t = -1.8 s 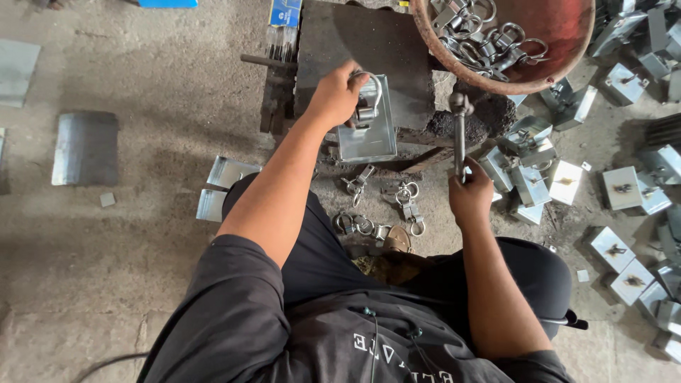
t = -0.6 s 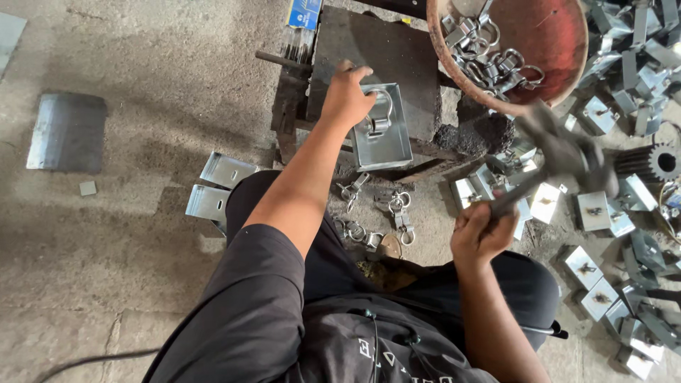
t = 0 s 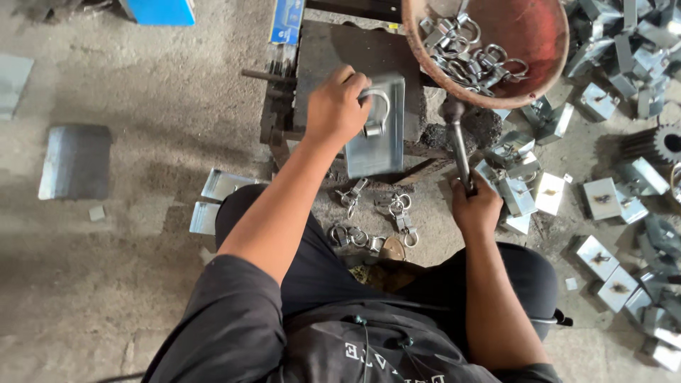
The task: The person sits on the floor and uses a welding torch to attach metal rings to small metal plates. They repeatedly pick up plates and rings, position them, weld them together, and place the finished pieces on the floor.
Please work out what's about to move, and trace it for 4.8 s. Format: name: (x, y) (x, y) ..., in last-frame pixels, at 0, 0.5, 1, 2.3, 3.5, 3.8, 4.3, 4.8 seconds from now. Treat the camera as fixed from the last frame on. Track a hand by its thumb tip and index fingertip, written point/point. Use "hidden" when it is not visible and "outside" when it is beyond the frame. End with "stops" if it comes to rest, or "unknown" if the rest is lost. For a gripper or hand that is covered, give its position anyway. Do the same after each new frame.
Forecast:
ball-peen hammer with steel handle: (458, 140) (485, 145) (505, 167) stops
black welding electrode holder with rod and cable: (561, 318) (561, 318) (561, 318) (478, 169) (465, 166) (465, 166) (462, 167) (469, 167)
shallow galvanized metal box plate: (376, 128) (385, 105) (399, 116) stops
steel ring latch with flat tab: (375, 115) (380, 100) (382, 93) (373, 95) hidden hidden hidden (370, 95)
left hand: (367, 94)/(362, 87) (383, 132)/(377, 114) (386, 93)/(381, 85) (371, 90)/(370, 85) (366, 93)/(366, 88) (371, 93)/(369, 86) (365, 95)/(366, 91) (366, 94)/(360, 86)
right hand: (458, 182)/(465, 172) (467, 178)/(481, 160) (568, 276)/(589, 281) (435, 178)/(460, 161) (431, 175)/(447, 161) stops

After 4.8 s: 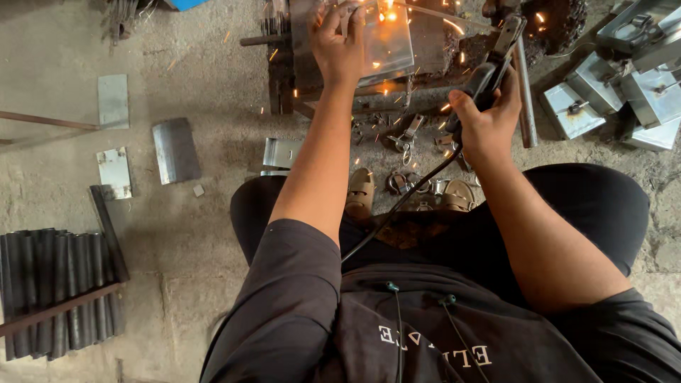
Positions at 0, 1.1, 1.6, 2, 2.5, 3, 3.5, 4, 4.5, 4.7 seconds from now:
black welding electrode holder with rod and cable: (490, 74) (477, 83) (478, 80) (473, 80) (473, 79) (486, 73) (499, 70) (513, 78) (527, 82) (513, 78)
shallow galvanized metal box plate: (381, 38) (381, 38) (381, 38) (381, 38) (381, 38) (381, 38) (381, 38) (332, 32) (357, 22) (362, 42)
steel ring latch with flat tab: (367, 11) hidden hidden hidden hidden hidden (354, 14) (342, 12) (333, 1) (365, 33)
left hand: (360, 11)/(351, 4) (358, 14)/(338, 1) (361, 11)/(331, 2) (358, 15)/(328, 1) (355, 15)/(327, 1) (356, 8)/(326, 1) (378, 48)/(316, 38) (301, 71)/(331, 54) (327, 71)/(320, 34) (333, 90)/(308, 6)
right hand: (456, 95)/(480, 73) (446, 102)/(471, 78) (445, 99)/(476, 70) (441, 102)/(470, 68) (439, 101)/(468, 66) (450, 93)/(482, 67) (474, 77)/(501, 50) (501, 67)/(528, 40) (513, 73)/(543, 43) (493, 76)/(527, 44)

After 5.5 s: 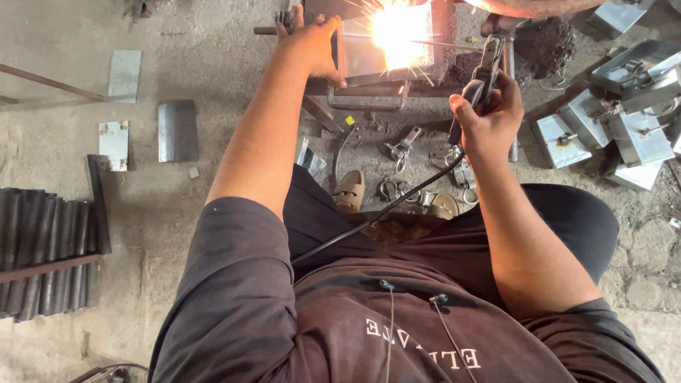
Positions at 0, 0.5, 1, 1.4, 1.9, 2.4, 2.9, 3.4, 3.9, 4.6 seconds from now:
black welding electrode holder with rod and cable: (480, 87) (480, 90) (480, 88) (493, 77) (394, 130) (390, 117) (386, 113) (388, 111) (389, 108) (653, 93)
left hand: (339, 91)/(336, 16) (341, 89)/(338, 16) (343, 89)/(340, 12) (360, 79)/(348, 3) (422, 173)/(424, 165) (431, 181)/(441, 170) (431, 182)/(442, 170) (433, 181)/(437, 173) (432, 182)/(439, 172) (400, 100)/(390, 73)
right hand: (456, 98)/(482, 74) (462, 96)/(483, 75) (461, 97)/(482, 76) (480, 82)/(502, 57) (391, 138)/(402, 110) (387, 130)/(388, 101) (386, 127)/(386, 98) (388, 124)/(389, 97) (389, 124)/(391, 95) outside/(653, 70)

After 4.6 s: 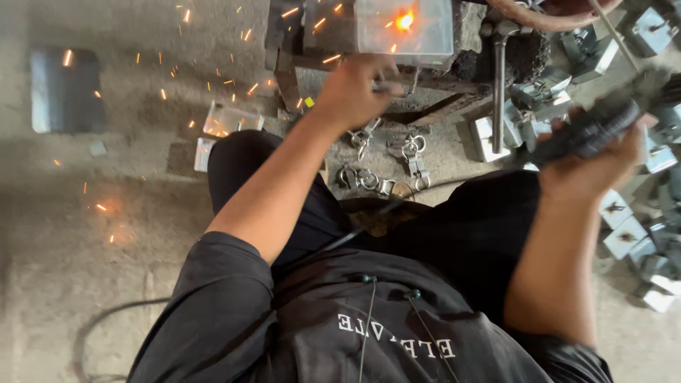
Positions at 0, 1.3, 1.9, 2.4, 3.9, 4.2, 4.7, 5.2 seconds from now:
black welding electrode holder with rod and cable: (596, 126) (440, 140) (432, 115) (433, 113) (574, 280) (582, 286) stops
shallow galvanized metal box plate: (404, 26) (404, 26) (404, 26) (404, 26) (530, 131) (574, 154) (641, 189) (641, 189)
steel ring latch with flat tab: (402, 19) (402, 19) hidden hidden (530, 149) (574, 165) (643, 189) (643, 189)
left hand: (396, 94)/(388, 65) (329, 24)/outside (328, 18)/outside (327, 14)/outside (574, 153)/(631, 107) (580, 185)/(610, 147) (283, 134)/(277, 124) (272, 211)/(263, 204)
right hand: (645, 131)/(597, 109) (417, 154)/(441, 116) (415, 142)/(439, 101) (415, 139)/(441, 102) (553, 281)/(528, 290) (570, 295)/(547, 303) (629, 219)/(608, 228) (510, 157)/(503, 165)

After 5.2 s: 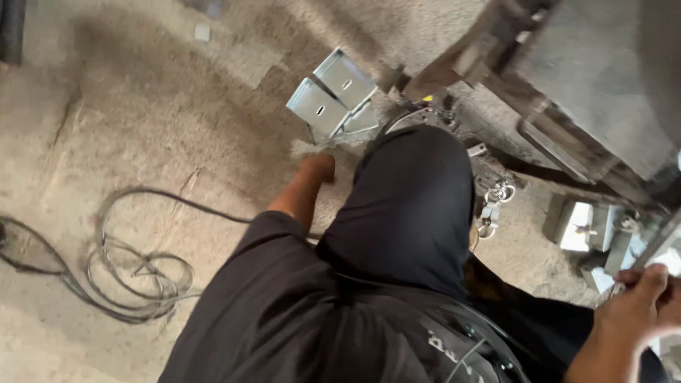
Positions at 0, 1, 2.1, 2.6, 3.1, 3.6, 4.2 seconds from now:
ball-peen hammer with steel handle: (654, 247) (654, 247) (654, 247) (654, 247) (654, 247) outside outside
shallow galvanized metal box plate: hidden (409, 102) (550, 114) (528, 127) (528, 127) (570, 134) (586, 145)
steel ring latch with flat tab: hidden hidden hidden outside outside (609, 133) (624, 135)
left hand: (337, 168)/(330, 154) (388, 122)/(400, 99) outside outside outside (657, 104)/(640, 95) (679, 104)/(664, 96)
right hand: (655, 275)/(638, 278) (637, 245)/(624, 265) (601, 213)/(608, 200) (659, 238)/(663, 223) (658, 260)/(660, 245) (656, 233)/outside (637, 257)/(675, 246)

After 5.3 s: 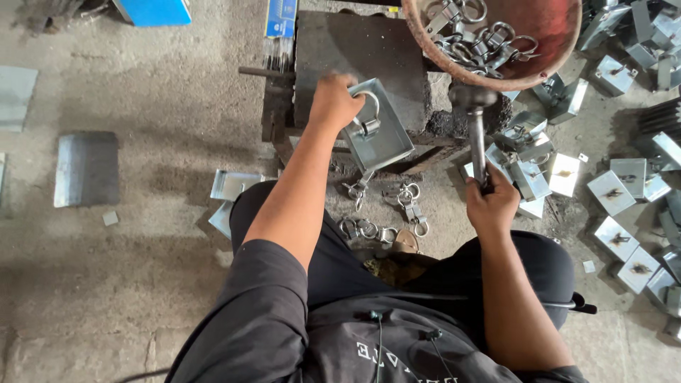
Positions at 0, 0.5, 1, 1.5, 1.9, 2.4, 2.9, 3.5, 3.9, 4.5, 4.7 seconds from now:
ball-peen hammer with steel handle: (477, 132) (473, 137) (498, 157) stops
black welding electrode holder with rod and cable: (582, 305) (582, 305) (582, 305) (561, 297) (595, 243) (507, 161) (459, 154) (458, 152) stops
shallow galvanized metal box plate: (375, 128) (373, 101) stops
steel ring latch with flat tab: (366, 115) (377, 81) (365, 96) (373, 90) (371, 93) (369, 96) (366, 96) (368, 95) (367, 96) hidden hidden
left hand: (365, 91)/(359, 78) (382, 135)/(379, 125) (373, 96)/(367, 89) (381, 88)/(370, 82) (373, 86)/(370, 81) (369, 89)/(367, 86) (368, 91)/(362, 86) (366, 96)/(363, 87) (370, 91)/(362, 84) (371, 90)/(347, 67) (371, 90)/(348, 67)
right hand: (471, 178)/(481, 161) (471, 173)/(478, 157) (535, 201)/(549, 188) (568, 277)/(544, 279) (604, 240)/(580, 232) (477, 166)/(493, 149) (421, 165)/(445, 143) (422, 163)/(441, 142) (420, 166)/(446, 140) (417, 167)/(440, 141) (417, 167)/(437, 142)

